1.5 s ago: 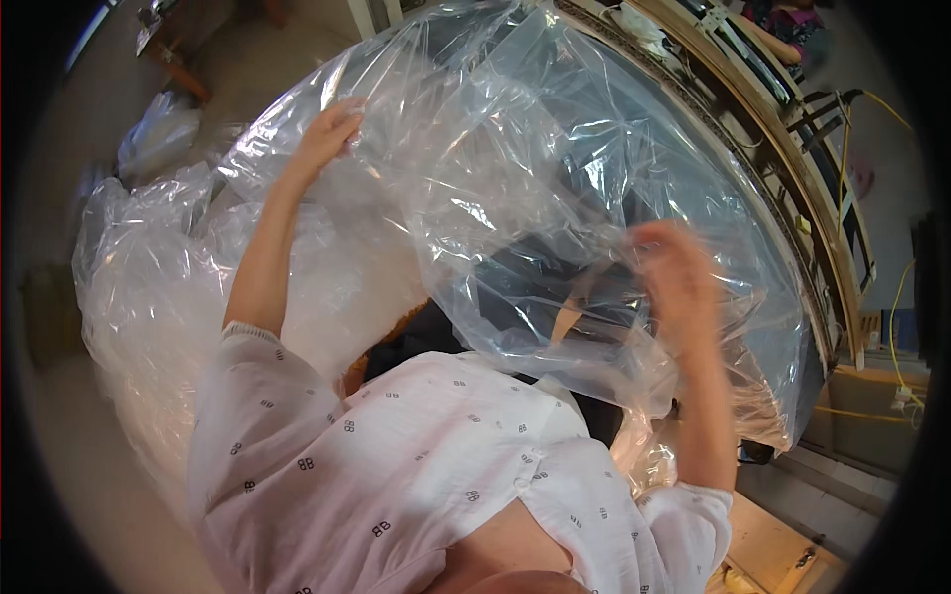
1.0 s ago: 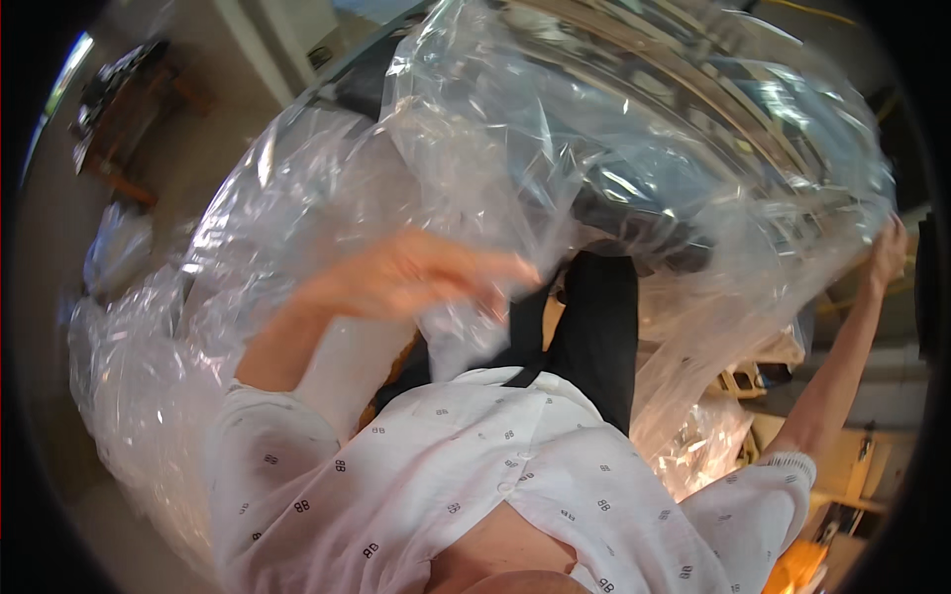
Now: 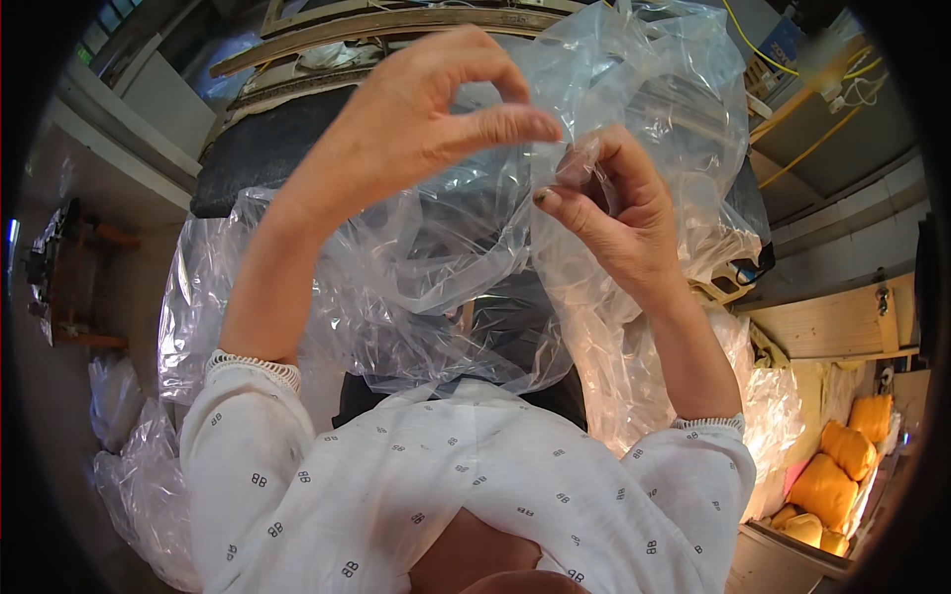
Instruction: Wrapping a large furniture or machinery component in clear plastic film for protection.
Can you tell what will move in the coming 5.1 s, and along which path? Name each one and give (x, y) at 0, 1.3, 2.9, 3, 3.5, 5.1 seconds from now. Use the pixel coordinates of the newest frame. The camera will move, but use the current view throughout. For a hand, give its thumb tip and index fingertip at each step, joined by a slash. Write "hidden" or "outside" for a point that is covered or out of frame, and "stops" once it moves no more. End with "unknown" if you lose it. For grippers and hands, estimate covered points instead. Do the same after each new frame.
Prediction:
large clear plastic film: (505, 238) (447, 212) (579, 252) (584, 250) (494, 249) (368, 235)
left hand: (523, 131)/(516, 107) (64, 189)/(69, 172) (172, 179)/(163, 179) (187, 176)/(179, 176) (223, 127)/(216, 124) (213, 131)/(213, 131)
right hand: (552, 198)/(573, 178) (710, 138)/(713, 120) (775, 208)/(779, 188) (759, 210)/(763, 202) (758, 187)/(758, 178) (682, 259)/(669, 194)

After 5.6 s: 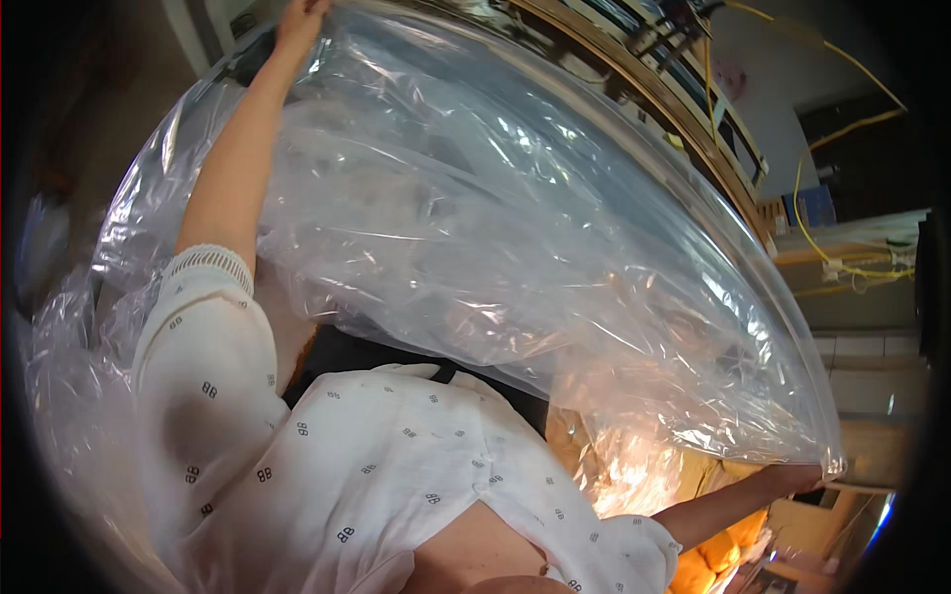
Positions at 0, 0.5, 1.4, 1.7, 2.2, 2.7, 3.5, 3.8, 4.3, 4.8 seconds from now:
large clear plastic film: (505, 238) (585, 312) (550, 274) (550, 277) (517, 276) (523, 289) (463, 218) (470, 216) (476, 208) (465, 192)
left hand: (320, 2)/(320, 2) (350, 7)/(344, 4) (244, 20)/(240, 16) (239, 20)/(234, 15) (208, 20)/(206, 20) (117, 81)/(124, 75) outside outside outside outside
right hand: (824, 444)/(825, 436) (818, 495)/(822, 493) (739, 270)/(723, 281) (734, 279)/(720, 308) (706, 267)/(705, 269) (703, 251)/(703, 250) (739, 266)/(739, 267) (742, 261)/(741, 267) (754, 268)/(746, 267) (742, 272)/(738, 274)

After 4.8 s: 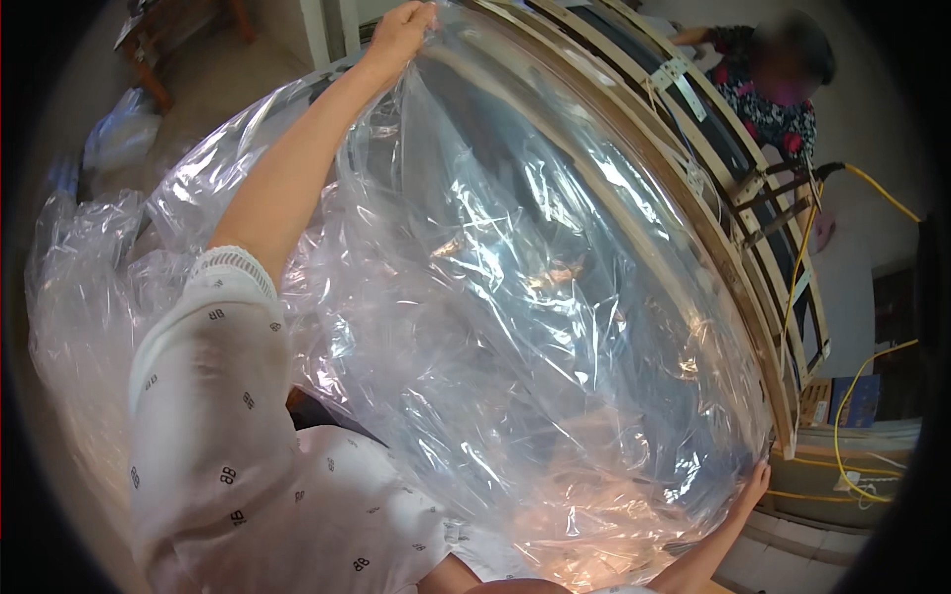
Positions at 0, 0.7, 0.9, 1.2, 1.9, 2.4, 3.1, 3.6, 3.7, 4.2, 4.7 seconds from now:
large clear plastic film: (513, 312) (471, 286) (464, 290) (462, 293) (512, 383) (562, 469) (485, 441) (505, 491) (498, 498) (590, 489) (525, 416)
left hand: (444, 16)/(443, 35) (356, 29)/(367, 32) (336, 32)/(354, 28) (331, 31)/(344, 32) (330, 23)/(339, 14) (682, 300)/(694, 263) (312, 64)/(313, 62) (395, 36)/(389, 28) (460, 68)/(454, 62) (362, 43)/(353, 42) (348, 34)/(343, 39)
right hand: (762, 468)/(758, 467) (753, 479)/(758, 475) (757, 467)/(766, 458) (753, 467)/(757, 464) (734, 487)/(744, 482) (713, 502)/(709, 503) (586, 519)/(585, 513) outside outside outside (741, 490)/(744, 482)

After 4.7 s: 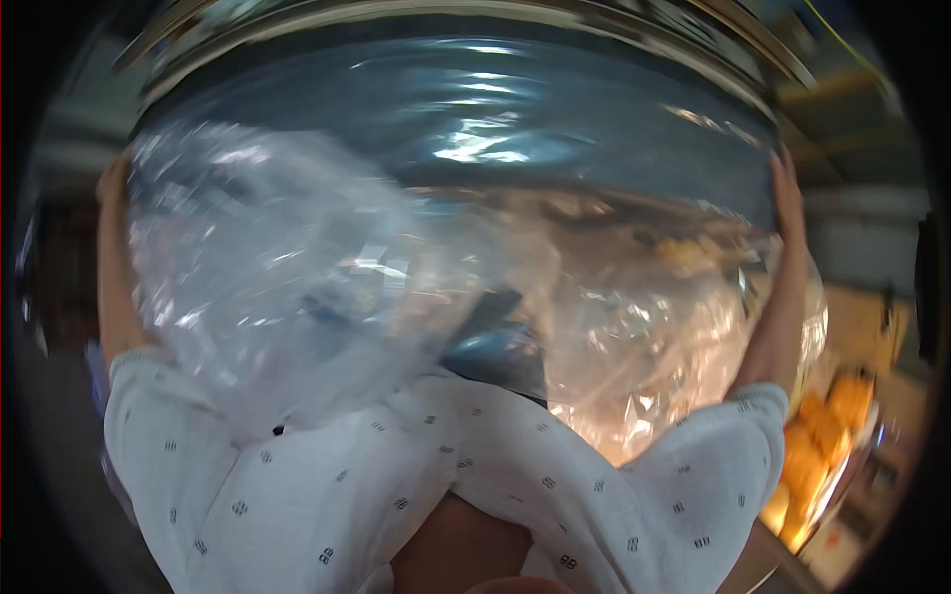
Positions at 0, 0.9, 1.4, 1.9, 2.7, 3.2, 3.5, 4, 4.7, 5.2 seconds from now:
large clear plastic film: (446, 238) (394, 232) (458, 251) (490, 253) (498, 251) (491, 239) (467, 258) (436, 201) (452, 178) (461, 161)
left hand: (121, 156)/(125, 159) (150, 104)/(150, 110) (181, 77)/(181, 79) (155, 112)/(154, 113) (136, 139)/(132, 143) (93, 192)/(98, 184) (93, 242)/(100, 229) (149, 95)/(152, 94) (153, 81)/(151, 86) (147, 85)/(147, 92)
right hand: (777, 157)/(776, 149) (684, 315)/(687, 294) (792, 357)/(815, 347) (790, 312)/(827, 301) (720, 242)/(727, 234) (738, 136)/(741, 144) (732, 127)/(736, 123) (769, 111)/(769, 108) (768, 97)/(773, 108) (775, 97)/(766, 105)

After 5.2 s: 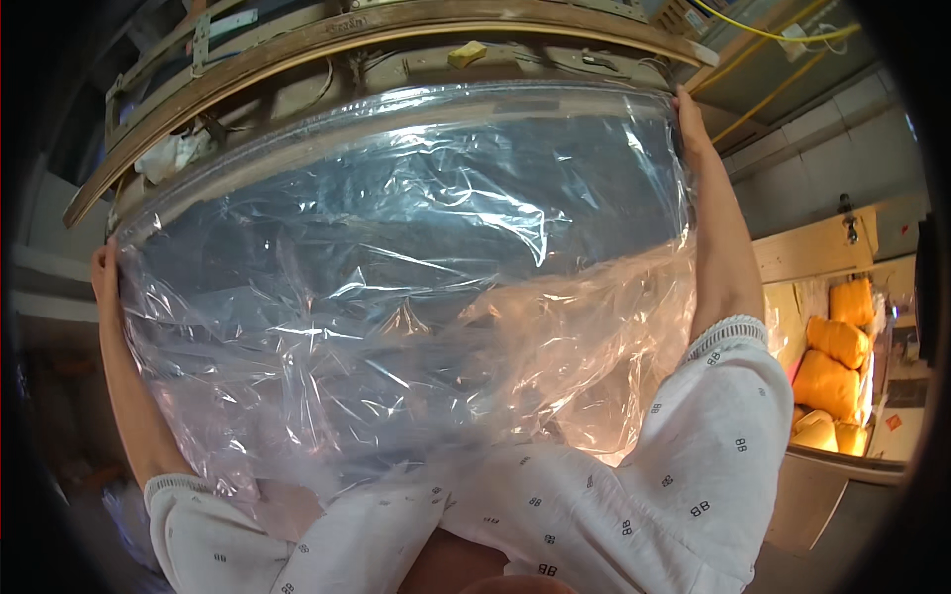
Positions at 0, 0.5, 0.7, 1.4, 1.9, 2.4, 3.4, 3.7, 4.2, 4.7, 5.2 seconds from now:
large clear plastic film: (409, 282) (447, 355) (483, 372) (439, 347) (464, 413) (511, 328) (356, 384) (378, 363) (367, 414) (414, 363) (400, 389)
left hand: (89, 270)/(91, 276) (86, 253)/(79, 226) (503, 164)/(496, 104) (85, 466)/(83, 461) (133, 279)/(130, 271) (106, 334)/(105, 336) (111, 306)/(112, 304) (96, 311)/(98, 308) (111, 292)/(109, 290) (109, 293)/(108, 292) (103, 374)/(103, 364)
right hand: (668, 82)/(662, 93) (679, 198)/(675, 205) (690, 231)/(680, 228) (635, 265)/(635, 248) (721, 441)/(726, 435) (821, 208)/(821, 188) (698, 137)/(704, 136) (535, 333)/(516, 323) (605, 450)/(531, 426) (611, 312)/(591, 306) (639, 231)/(642, 216)

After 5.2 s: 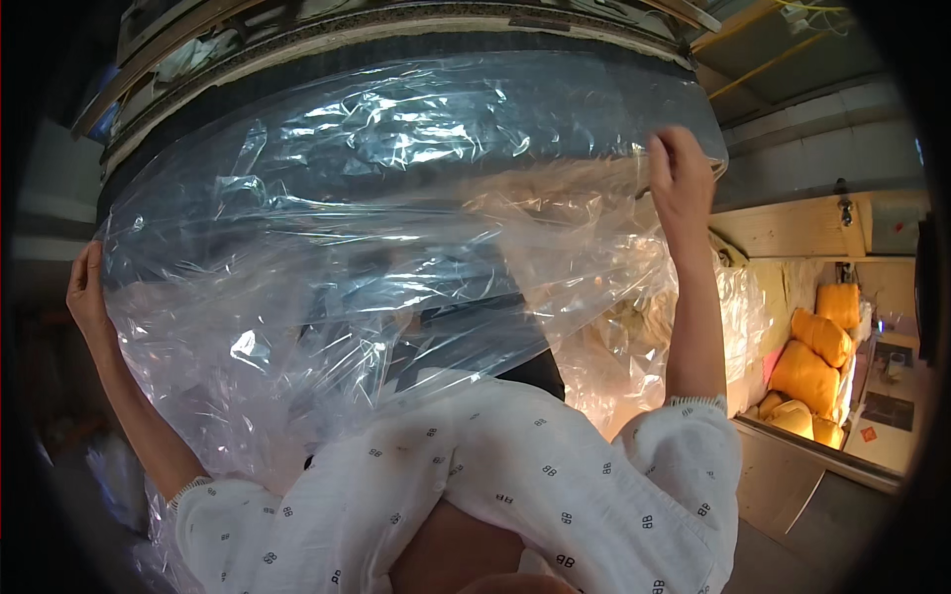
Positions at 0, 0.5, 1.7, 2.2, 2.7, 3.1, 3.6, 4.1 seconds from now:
large clear plastic film: (401, 252) (371, 252) (393, 203) (398, 194) (389, 179) (361, 234) (422, 271) (503, 242)
left hand: (96, 248)/(98, 241) (63, 311)/(66, 302) (140, 113)/(141, 111) (135, 130)/(146, 128) (96, 154)/(97, 150) (41, 377)/(38, 366) (109, 294)/(103, 279) (571, 107)/(582, 86)
right hand: (650, 149)/(654, 137) (546, 109)/(557, 83) (634, 32)/(635, 35) (658, 35)/(663, 48) (653, 31)/(648, 39) (543, 83)/(540, 78) (540, 140)/(543, 115) (574, 156)/(577, 113)

